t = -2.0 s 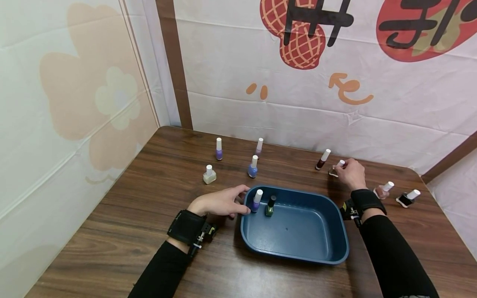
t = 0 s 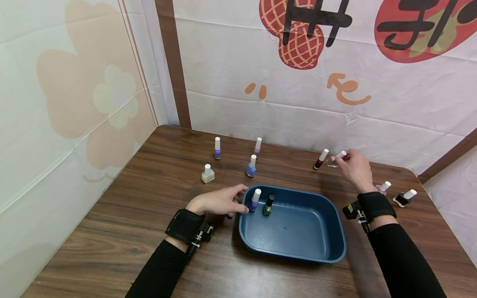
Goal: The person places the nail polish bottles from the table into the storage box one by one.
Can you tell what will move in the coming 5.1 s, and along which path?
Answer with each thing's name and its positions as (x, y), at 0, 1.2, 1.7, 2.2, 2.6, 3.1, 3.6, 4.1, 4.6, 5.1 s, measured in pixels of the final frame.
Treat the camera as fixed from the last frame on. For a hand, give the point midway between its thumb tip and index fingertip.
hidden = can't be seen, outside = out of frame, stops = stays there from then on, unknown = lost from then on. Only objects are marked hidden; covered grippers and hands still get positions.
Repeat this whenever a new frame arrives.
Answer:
silver-grey nail polish bottle with white cap: (336, 160) (307, 158) (300, 165) (298, 174) (294, 183) (291, 190) (289, 196) (288, 201) (288, 204) (288, 206)
right hand: (330, 158) (302, 157) (294, 163) (291, 172) (286, 181) (283, 187) (281, 193) (279, 199) (278, 200) (277, 203)

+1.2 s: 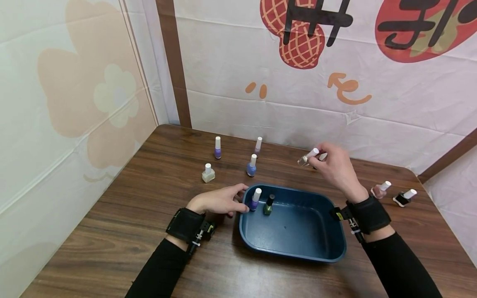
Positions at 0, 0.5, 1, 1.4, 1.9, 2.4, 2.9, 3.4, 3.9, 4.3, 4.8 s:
silver-grey nail polish bottle with white cap: (307, 157) (301, 165) (298, 173) (294, 183) (291, 189) (289, 195) (288, 201) (288, 204) stops
right hand: (302, 156) (295, 163) (291, 171) (286, 180) (283, 187) (281, 193) (279, 198) (278, 200) stops

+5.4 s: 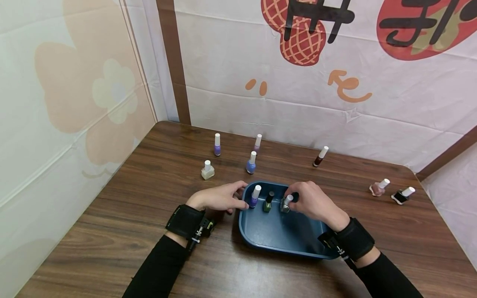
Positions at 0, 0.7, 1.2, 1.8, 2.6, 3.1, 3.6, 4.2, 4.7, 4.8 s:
right hand: (276, 200) (276, 198) (276, 198) (275, 195) (290, 177) (326, 157) (354, 158) (377, 170) (381, 178) (381, 179)

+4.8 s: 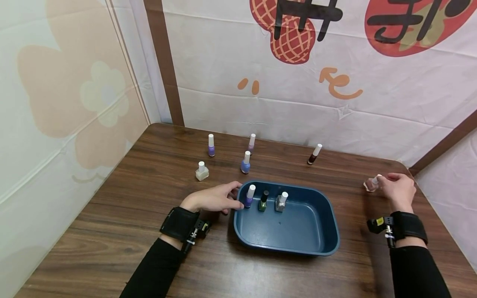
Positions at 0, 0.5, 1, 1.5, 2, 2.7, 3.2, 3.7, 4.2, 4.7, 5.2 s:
pink nail polish bottle with white cap: (372, 184) (372, 184) (372, 183) (372, 183) (372, 183) (372, 182) (372, 180) (369, 175) (364, 171) (358, 168) (352, 167)
right hand: (374, 175) (368, 180) (363, 182) (363, 182) (364, 182) (364, 180) (362, 178) (360, 172) (354, 168) (349, 165) (344, 164)

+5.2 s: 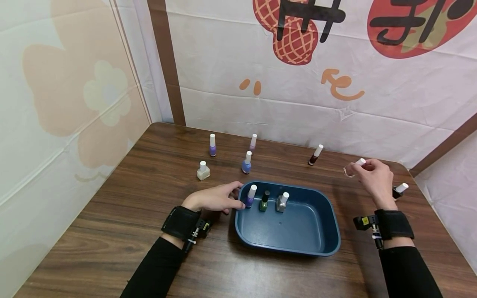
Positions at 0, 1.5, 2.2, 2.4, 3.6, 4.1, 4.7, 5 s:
pink nail polish bottle with white cap: (353, 168) (333, 168) (318, 174) (315, 176) (306, 192) (300, 193) (299, 202) (299, 202)
right hand: (345, 164) (326, 164) (312, 171) (309, 173) (298, 188) (290, 191) (291, 201) (291, 200)

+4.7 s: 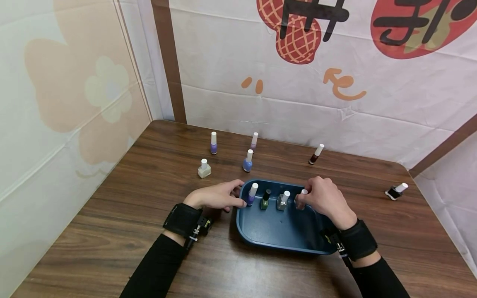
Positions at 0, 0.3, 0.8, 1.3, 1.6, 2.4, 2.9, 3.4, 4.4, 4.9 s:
right hand: (293, 199) (293, 199) (293, 200) (293, 203) (293, 203) (292, 203) (294, 201) (298, 191) (353, 180) (389, 179)

